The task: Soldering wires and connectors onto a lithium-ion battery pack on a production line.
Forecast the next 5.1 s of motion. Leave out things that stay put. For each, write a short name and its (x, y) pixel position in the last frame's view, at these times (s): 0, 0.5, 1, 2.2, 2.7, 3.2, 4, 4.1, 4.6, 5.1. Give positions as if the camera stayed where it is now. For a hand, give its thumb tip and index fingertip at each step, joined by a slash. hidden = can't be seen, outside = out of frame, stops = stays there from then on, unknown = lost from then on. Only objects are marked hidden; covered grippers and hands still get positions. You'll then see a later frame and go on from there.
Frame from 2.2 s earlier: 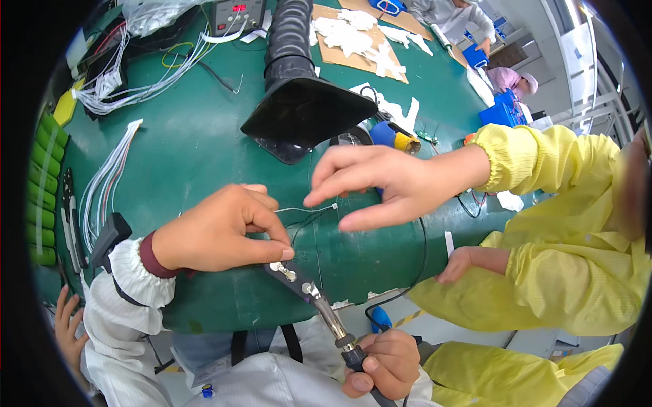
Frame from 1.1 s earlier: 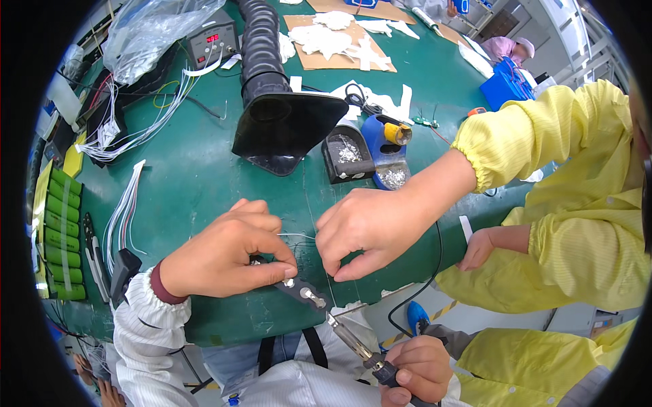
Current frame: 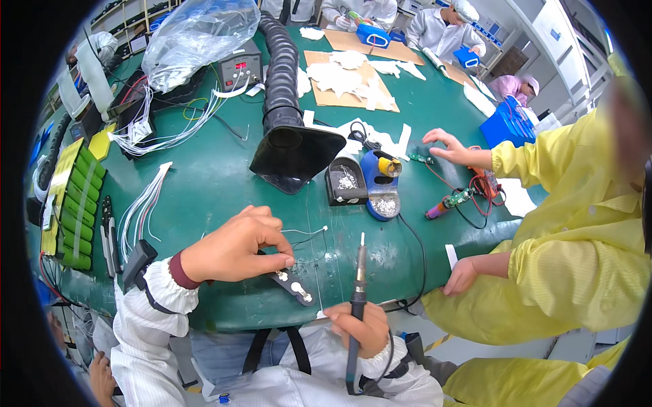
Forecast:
soldering iron: (359, 298) (324, 300) (332, 311) (336, 281) (322, 311) (318, 303) (337, 292) (337, 284) (314, 279) (315, 272)
purple-cell battery pack: (290, 284) (272, 283) (250, 279) (247, 273) (254, 273) (240, 265) stops
small connector with white and black wires: (305, 233) (295, 232) (288, 239) (309, 249) (308, 285) (306, 285) (278, 318) (279, 316) (281, 309) (279, 305)
left hand: (288, 265)/(283, 262) (282, 261)/(279, 258) (275, 259)/(271, 255) (251, 320)/(225, 311) (238, 298)/(235, 275) (224, 299)/(211, 282) (250, 307)/(247, 300) (253, 306)/(247, 300) (250, 299)/(242, 300) (240, 296)/(233, 297)
right hand: (327, 326)/(334, 316) (281, 310)/(306, 314) (276, 311)/(304, 318) (298, 284)/(315, 291) (277, 312)/(298, 321) (276, 304)/(295, 312) (313, 324)/(312, 307) (320, 321)/(329, 286) (320, 291)/(324, 271) (320, 281)/(325, 262)

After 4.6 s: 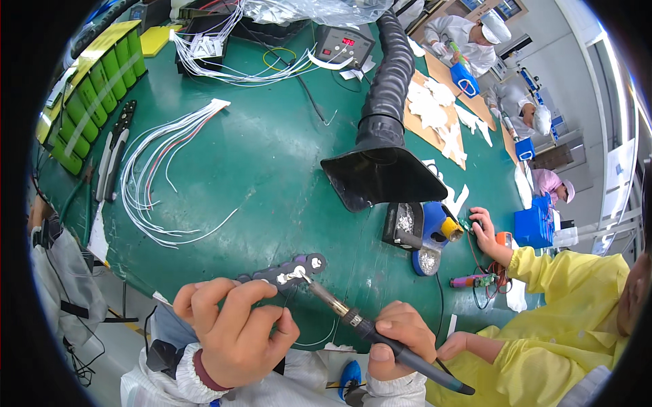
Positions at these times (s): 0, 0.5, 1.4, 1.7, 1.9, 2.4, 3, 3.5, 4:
soldering iron: (367, 328) (371, 321) (356, 324) (356, 324) (355, 323) (358, 323) (393, 319) (361, 323) (355, 324)
right hand: (370, 342)/(380, 322) (375, 334)/(385, 314) (359, 342)/(372, 318) (360, 334)/(368, 319) (360, 335)/(367, 319) (362, 335)/(368, 319) (404, 345)/(411, 315) (366, 336)/(374, 318) (358, 342)/(366, 323)

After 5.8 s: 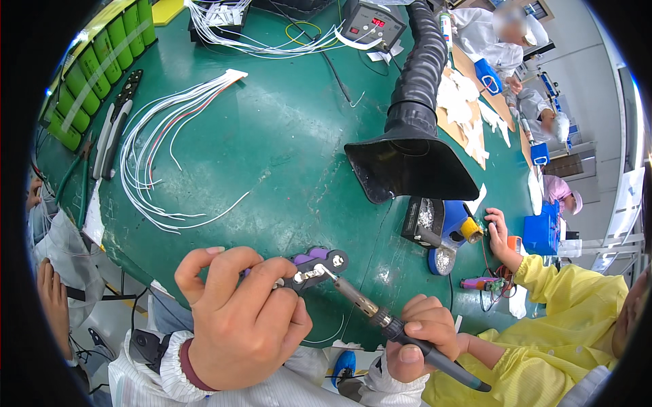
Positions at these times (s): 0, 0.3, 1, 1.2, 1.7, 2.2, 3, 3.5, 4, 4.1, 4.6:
soldering iron: (393, 329) (400, 327) (439, 300) (441, 299) (426, 300) (317, 320) (344, 378) (355, 355) (384, 249) (380, 243) (368, 236)
small connector with white and black wires: hidden hidden (326, 333) (339, 308) (327, 381) (268, 360) (256, 339) (262, 343) (269, 341) (268, 341) (272, 337)
right hand: (399, 359)/(407, 326) (405, 356)/(414, 323) (447, 325)/(454, 297) (450, 324)/(456, 295) (418, 339)/(440, 305) (290, 349)/(288, 344) (310, 373)/(311, 393) (321, 367)/(322, 372) (350, 287)/(361, 278) (343, 283)/(358, 270) (324, 280)/(339, 259)

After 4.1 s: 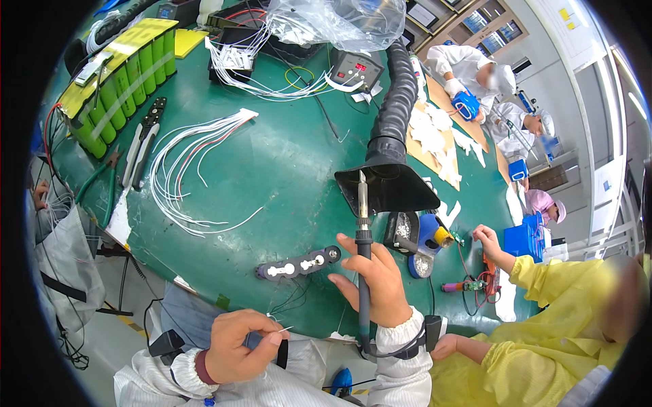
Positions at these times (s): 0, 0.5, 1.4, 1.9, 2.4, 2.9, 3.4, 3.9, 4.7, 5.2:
soldering iron: (364, 242) (354, 231) (363, 282) (365, 266) (366, 267) (362, 265) (346, 248) (331, 301) (324, 305) (361, 317)
purple-cell battery pack: (298, 265) (299, 264) (287, 271) (293, 269) (294, 269) (297, 266) (301, 267) (290, 283) (293, 281) (296, 278)
small connector with white and black wires: (277, 326) (280, 322) (270, 313) (268, 312) (270, 312) (269, 309) (256, 304) (276, 248) (286, 269) (290, 266)
left hand: (274, 335)/(273, 331) (276, 332)/(274, 327) (260, 319)/(258, 315) (258, 317)/(256, 314) (260, 318)/(258, 315) (261, 315)/(257, 312) (247, 296)/(250, 293) (268, 254)/(269, 255) (278, 277)/(277, 271) (285, 271)/(284, 266)
right hand: (337, 277)/(348, 261) (324, 267)/(334, 245) (318, 271)/(306, 252) (309, 265)/(300, 253) (306, 263)/(303, 253) (315, 260)/(314, 251) (324, 283)/(336, 261) (272, 318)/(309, 310) (265, 319)/(303, 311) (339, 343)/(358, 324)

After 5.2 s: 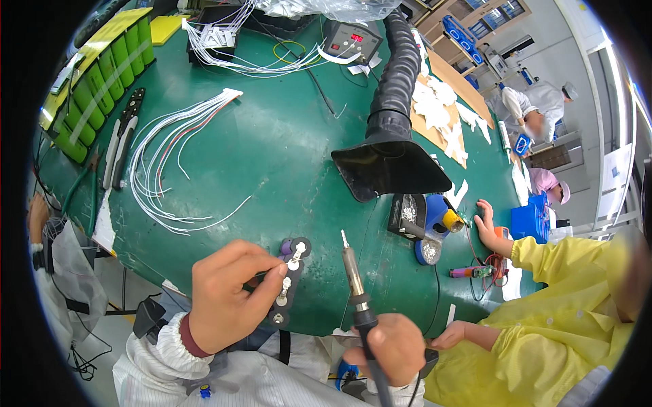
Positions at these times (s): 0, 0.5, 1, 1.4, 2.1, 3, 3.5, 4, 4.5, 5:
soldering iron: (365, 319) (343, 308) (334, 303) (328, 301) (325, 304) (339, 301) (352, 298) (356, 295) (367, 295) (466, 270)
right hand: (341, 346)/(362, 329) (346, 337)/(362, 321) (349, 330)/(359, 316) (348, 330)/(358, 316) (343, 333)/(353, 320) (363, 350)/(382, 317) (382, 349)/(397, 312) (386, 345)/(402, 310) (392, 338)/(407, 308) (464, 276)/(468, 269)

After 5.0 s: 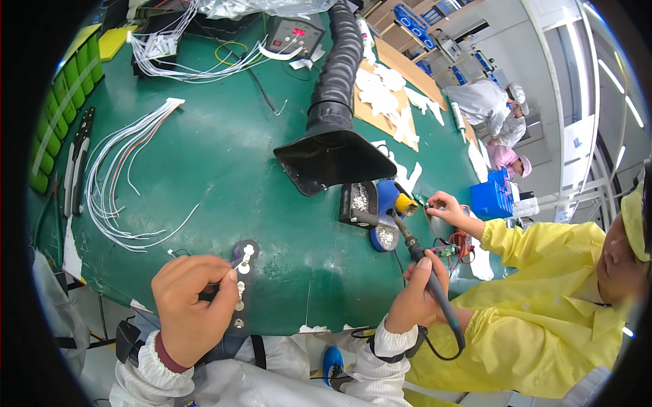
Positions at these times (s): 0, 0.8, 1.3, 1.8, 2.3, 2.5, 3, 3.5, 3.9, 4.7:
soldering iron: (418, 254) (448, 250) stops
purple-cell battery pack: (241, 284) (241, 284) (241, 288) (259, 281) (260, 280) stops
small connector with white and black wires: (235, 268) (232, 271) (228, 273) (243, 272) (244, 271) (243, 269) (242, 277) (214, 291) stops
green circuit board with red lead: (422, 202) (422, 202) (422, 202) (422, 202) (422, 202) (422, 202) (422, 202) (422, 202) (422, 202) (292, 267)
left hand: (228, 277)/(226, 279) (219, 278)/(224, 268) (218, 285)/(220, 273) (236, 289)/(245, 279) (226, 285)/(244, 277) (224, 284)/(241, 277) (227, 285)/(231, 280) (153, 270)/(151, 252) (165, 245)/(168, 229) (228, 344)/(232, 342)
right hand: (423, 260)/(427, 251) (382, 250)/(385, 237) (231, 314)/(250, 306) (263, 310)/(275, 296) (260, 311)/(272, 298) (260, 311)/(272, 297) (260, 310)/(272, 297) (255, 313)/(269, 296) (327, 276)/(333, 265) (342, 307)/(329, 298)

